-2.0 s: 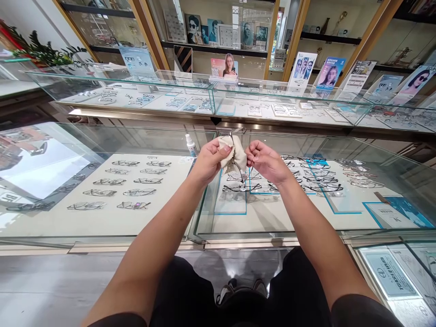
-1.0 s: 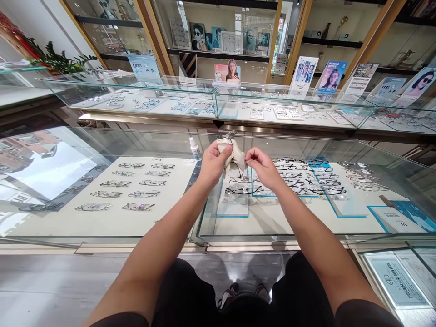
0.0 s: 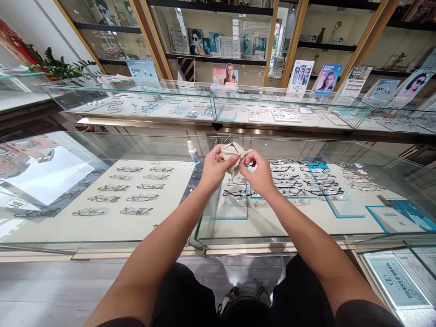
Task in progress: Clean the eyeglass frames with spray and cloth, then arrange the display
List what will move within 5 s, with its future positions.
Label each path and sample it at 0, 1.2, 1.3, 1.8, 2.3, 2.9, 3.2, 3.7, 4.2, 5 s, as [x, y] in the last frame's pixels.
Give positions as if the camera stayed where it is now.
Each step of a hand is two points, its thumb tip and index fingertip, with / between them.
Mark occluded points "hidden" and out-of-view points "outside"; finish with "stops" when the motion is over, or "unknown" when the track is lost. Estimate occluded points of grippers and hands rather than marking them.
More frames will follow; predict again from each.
beige cleaning cloth: [234, 156] [232, 159] [232, 158] [237, 152] [234, 156] [244, 171] [245, 174] [238, 164] [235, 157] [236, 167]
thin black-framed eyeglasses with tag: [232, 150] [233, 153] [234, 153] [235, 149] [234, 151] [254, 152] [250, 151] [238, 145] [230, 142] [241, 148]
left hand: [240, 157]/[232, 150] [237, 158]/[231, 153] [237, 156]/[231, 154] [239, 159]/[236, 148] [229, 147]/[234, 154] [245, 159]/[244, 169] [247, 160]/[248, 168] [239, 152]/[237, 156] [238, 155]/[234, 150] [236, 151]/[232, 161]
right hand: [241, 165]/[248, 166] [234, 170]/[253, 164] [234, 170]/[252, 164] [237, 165]/[254, 163] [239, 164]/[255, 162] [253, 153]/[266, 154] [248, 155]/[261, 157] [247, 154]/[257, 156] [247, 155]/[254, 154] [246, 158]/[249, 158]

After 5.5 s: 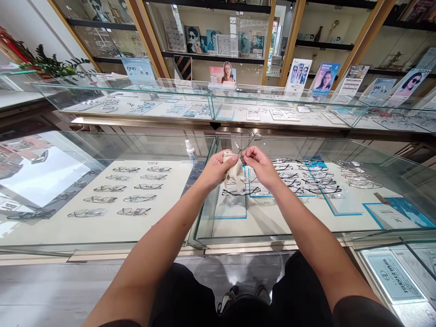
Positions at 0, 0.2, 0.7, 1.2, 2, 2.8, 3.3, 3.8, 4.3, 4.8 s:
beige cleaning cloth: [234, 170] [236, 172] [237, 174] [241, 165] [235, 156] [231, 179] [228, 193] [234, 198] [235, 189] [243, 163]
thin black-framed eyeglasses with tag: [243, 150] [242, 150] [245, 151] [254, 153] [240, 155] [249, 151] [237, 175] [237, 178] [239, 167] [256, 144]
left hand: [240, 156]/[230, 162] [241, 156]/[234, 164] [241, 156]/[242, 162] [234, 150]/[238, 155] [239, 157]/[240, 154] unknown
right hand: [242, 157]/[248, 157] [241, 157]/[247, 157] [241, 155]/[240, 160] [254, 146]/[252, 147] [237, 166]/[237, 167] [246, 155]/[246, 158] [252, 175]/[252, 186] [249, 178]/[248, 188] [255, 170]/[252, 179] [256, 145]/[257, 148]

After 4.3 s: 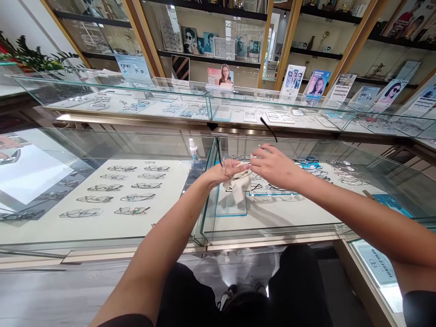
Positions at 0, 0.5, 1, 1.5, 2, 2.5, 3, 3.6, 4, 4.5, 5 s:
beige cleaning cloth: [239, 184] [247, 160] [245, 164] [242, 167] [232, 161] [234, 164] [225, 180] [229, 187] [242, 181] [237, 176] [216, 155]
thin black-framed eyeglasses with tag: [243, 163] [261, 141] [246, 143] [245, 144] [267, 138] [258, 141] [240, 177] [231, 195] [229, 191] [233, 186] [249, 142]
left hand: [251, 169]/[238, 174] [240, 147]/[243, 154] [250, 156]/[249, 155] [240, 148]/[244, 158] [226, 139]/[230, 149] [236, 154]/[235, 152] [237, 164]/[235, 167] [242, 184]/[238, 180] [247, 188]/[251, 179] [249, 167]/[250, 162] [215, 145]/[217, 144]
right hand: [258, 166]/[254, 175] [261, 142]/[261, 145] [245, 142]/[245, 146] [243, 147]/[244, 151] [270, 137]/[268, 140] [254, 144]/[254, 148] [239, 185]/[237, 192] [238, 204]/[246, 212] [239, 199]/[248, 206] [242, 191]/[242, 192] [259, 147]/[254, 148]

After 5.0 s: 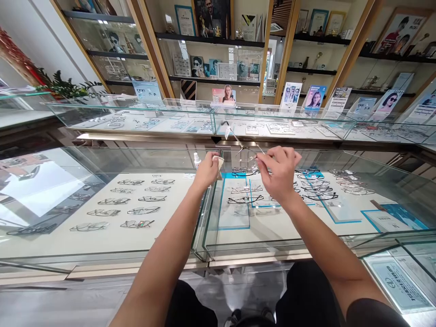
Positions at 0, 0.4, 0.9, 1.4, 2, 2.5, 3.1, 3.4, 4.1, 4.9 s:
beige cleaning cloth: [219, 167] [218, 188] hidden hidden [222, 179] stops
thin black-framed eyeglasses with tag: [249, 154] [256, 157] [265, 154] [278, 123] [256, 109] [256, 113] [256, 114] [257, 114] [258, 109] [260, 109]
left hand: [218, 158]/[220, 157] [218, 167]/[219, 168] [260, 164]/[245, 139] [265, 138]/[252, 113] [242, 124]/[226, 102] [244, 124]/[228, 100] [248, 124]/[232, 98] [249, 123]/[232, 97] [247, 121]/[228, 97] [247, 122]/[232, 103]
right hand: [258, 159]/[254, 160] [269, 151]/[264, 154] [278, 150]/[268, 153] [283, 125]/[271, 122] [279, 123]/[286, 100] [277, 125]/[282, 103] [276, 127]/[280, 105] [276, 127]/[281, 106] [278, 124]/[283, 102] [281, 122]/[285, 95]

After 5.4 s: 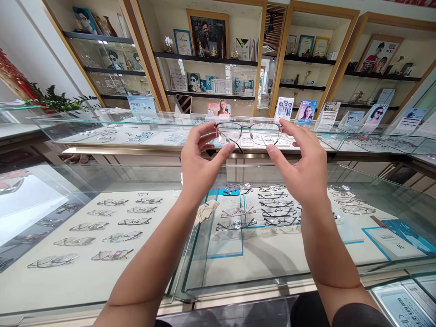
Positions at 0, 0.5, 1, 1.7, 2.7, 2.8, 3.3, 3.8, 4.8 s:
thin black-framed eyeglasses with tag: [247, 133] [247, 134] [243, 137] [245, 138] [244, 136] [244, 136] [245, 134] [244, 136] [236, 134]
left hand: [235, 146]/[218, 126] [236, 148]/[214, 126] [238, 150]/[212, 127] [240, 151]/[214, 126] [235, 148]/[214, 125] [233, 146]/[214, 126] [235, 147]/[217, 127] [238, 149]/[212, 125] [235, 149]/[200, 123]
right hand: [271, 147]/[275, 118] [272, 146]/[274, 120] [265, 150]/[268, 127] [261, 152]/[266, 131] [262, 150]/[271, 130] [263, 148]/[272, 129] [267, 148]/[273, 124] [263, 146]/[268, 123] [265, 143]/[265, 119]

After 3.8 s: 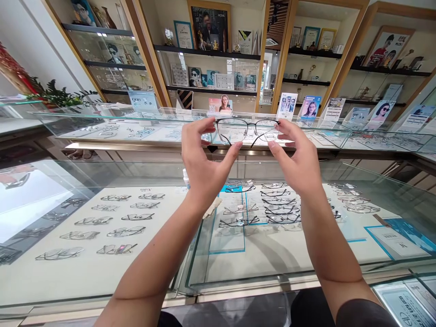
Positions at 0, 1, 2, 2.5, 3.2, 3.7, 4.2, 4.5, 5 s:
thin black-framed eyeglasses with tag: [249, 132] [241, 129] [242, 131] [245, 132] [245, 134] [246, 133] [244, 133] [246, 144] [251, 152]
left hand: [243, 145]/[216, 120] [239, 145]/[204, 118] [237, 144]/[208, 117] [238, 148]/[209, 117] [237, 149]/[211, 118] [239, 150]/[214, 120] [239, 147]/[215, 118] [249, 159]/[237, 127] [252, 167]/[244, 133]
right hand: [269, 143]/[274, 119] [271, 139]/[271, 114] [285, 127]/[274, 123] [284, 126]/[274, 123] [282, 127]/[270, 126] [281, 128]/[274, 128] [278, 129]/[268, 127] [262, 146]/[261, 147] [255, 156]/[257, 161]

